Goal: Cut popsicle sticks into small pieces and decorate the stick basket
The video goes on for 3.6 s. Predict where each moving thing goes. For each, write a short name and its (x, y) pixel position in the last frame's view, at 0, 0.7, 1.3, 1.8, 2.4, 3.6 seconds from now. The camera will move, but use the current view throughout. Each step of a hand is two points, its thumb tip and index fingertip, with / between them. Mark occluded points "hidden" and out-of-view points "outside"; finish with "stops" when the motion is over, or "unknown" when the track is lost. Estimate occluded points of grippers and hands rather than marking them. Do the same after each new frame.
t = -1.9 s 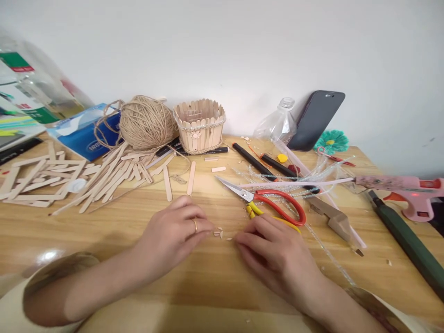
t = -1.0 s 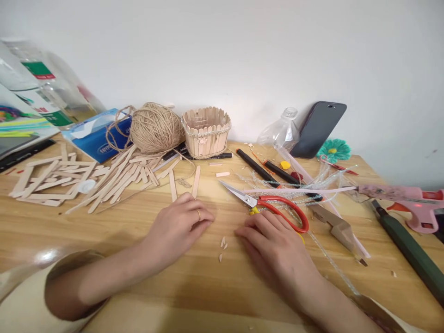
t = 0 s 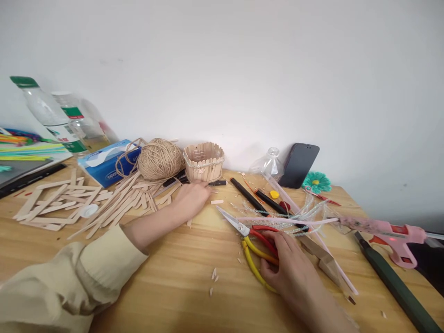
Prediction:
red and yellow scissors: (253, 237) (320, 241) (321, 247) (263, 256) (264, 243) hidden
short popsicle stick piece: (217, 202) (220, 201) (216, 200) (193, 215) (214, 318) outside
right hand: (270, 256)/(261, 235) (298, 244)/(294, 234) (298, 242)/(293, 243) (252, 246)/(243, 266) (244, 251)/(242, 244) unknown

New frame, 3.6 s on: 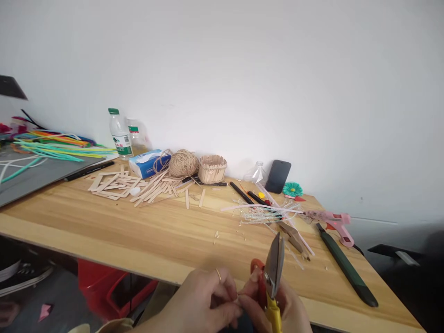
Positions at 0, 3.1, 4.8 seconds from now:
red and yellow scissors: (271, 291) (283, 296) hidden
short popsicle stick piece: (236, 301) (211, 253) hidden
bunch of silver and pink pipe cleaners: (262, 213) (262, 213) (263, 187)
left hand: (241, 308)/(233, 302) (211, 258)/(208, 259) (250, 201)/(248, 203)
right hand: (240, 290)/(249, 287) (281, 299)/(267, 311) unknown

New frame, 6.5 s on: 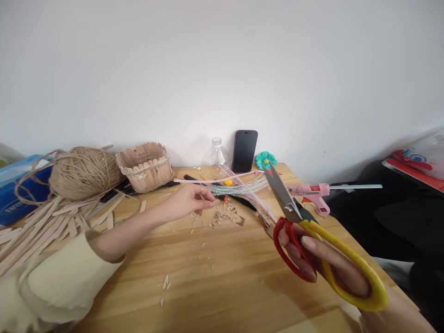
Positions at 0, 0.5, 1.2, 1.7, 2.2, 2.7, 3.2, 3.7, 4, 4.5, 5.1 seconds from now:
red and yellow scissors: (302, 231) (232, 234) (187, 202) (201, 191) (198, 198) (203, 210) (204, 213) (209, 211) (208, 215) stops
short popsicle stick piece: hidden (167, 205) (109, 175) (99, 172) (143, 203) (178, 230) (181, 234) (175, 238) (178, 244) (177, 240) (180, 240)
left hand: (216, 206)/(214, 206) (175, 205)/(170, 207) (113, 173)/(117, 177) (106, 172)/(111, 174) (148, 204)/(148, 207) (180, 235)/(181, 237) (181, 238)/(188, 241) (176, 246)/(176, 245) (179, 253)/(177, 249) (179, 247)/(177, 246) (180, 244)/(178, 250)
right hand: (297, 233)/(288, 251) (218, 247)/(223, 263) (172, 214)/(178, 221) (181, 200)/(186, 202) (177, 203)/(184, 204) (172, 233)/(189, 216) (176, 237)/(190, 217) (178, 226)/(192, 217) (177, 236)/(191, 222) (178, 233)/(191, 220) (179, 232)/(191, 220)

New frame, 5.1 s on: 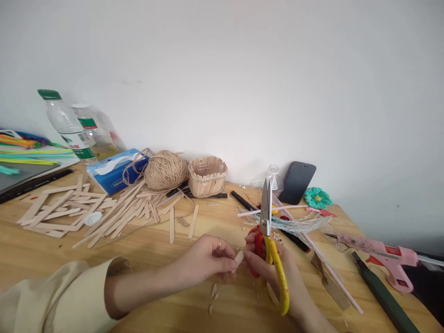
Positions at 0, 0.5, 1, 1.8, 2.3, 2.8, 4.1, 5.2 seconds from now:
red and yellow scissors: (268, 244) (267, 243) (269, 246) (266, 247) (253, 258) stops
short popsicle stick piece: (239, 258) (237, 264) (236, 243) (238, 243) (233, 231) (231, 233) (228, 232) (232, 236)
left hand: (245, 264)/(236, 268) (244, 260)/(237, 261) (239, 244)/(227, 244) (242, 248)/(238, 245) (240, 230)/(231, 235) (237, 230)/(229, 237) (232, 232)/(230, 232) (238, 235)/(232, 240)
right hand: (239, 251)/(246, 242) (239, 253)/(246, 243) (240, 250)/(247, 245) (249, 255)/(248, 249) (250, 279)/(237, 272) (242, 277)/(234, 267) (245, 280)/(248, 278) (241, 276)/(234, 273)

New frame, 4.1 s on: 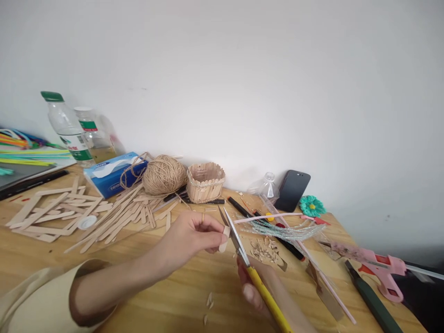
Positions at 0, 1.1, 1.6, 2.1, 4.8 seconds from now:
left hand: (229, 239)/(227, 239) (235, 242)/(229, 247) (227, 243)/(226, 247) (224, 241)/(224, 249) (227, 241)/(220, 241)
right hand: (241, 287)/(244, 287) (237, 283)/(229, 281) (240, 287)/(233, 285) (240, 289)/(231, 281) unknown

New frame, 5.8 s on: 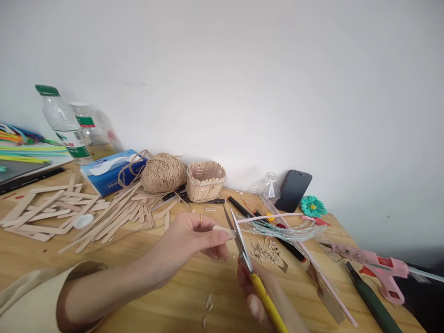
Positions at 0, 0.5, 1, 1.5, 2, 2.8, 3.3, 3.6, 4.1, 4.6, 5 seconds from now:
short popsicle stick piece: (224, 232) (224, 234) (223, 233) (222, 230) (219, 220) (227, 235) (228, 246) (229, 248) (229, 248) (226, 248) (220, 233)
left hand: (234, 232)/(231, 247) (232, 235)/(228, 253) (231, 236)/(227, 246) (228, 231)/(225, 241) (225, 222)/(221, 228) (231, 236)/(223, 235) (235, 243)/(225, 247) (234, 244)/(225, 249) (235, 245)/(225, 249) (232, 248)/(226, 250) (225, 232)/(223, 233)

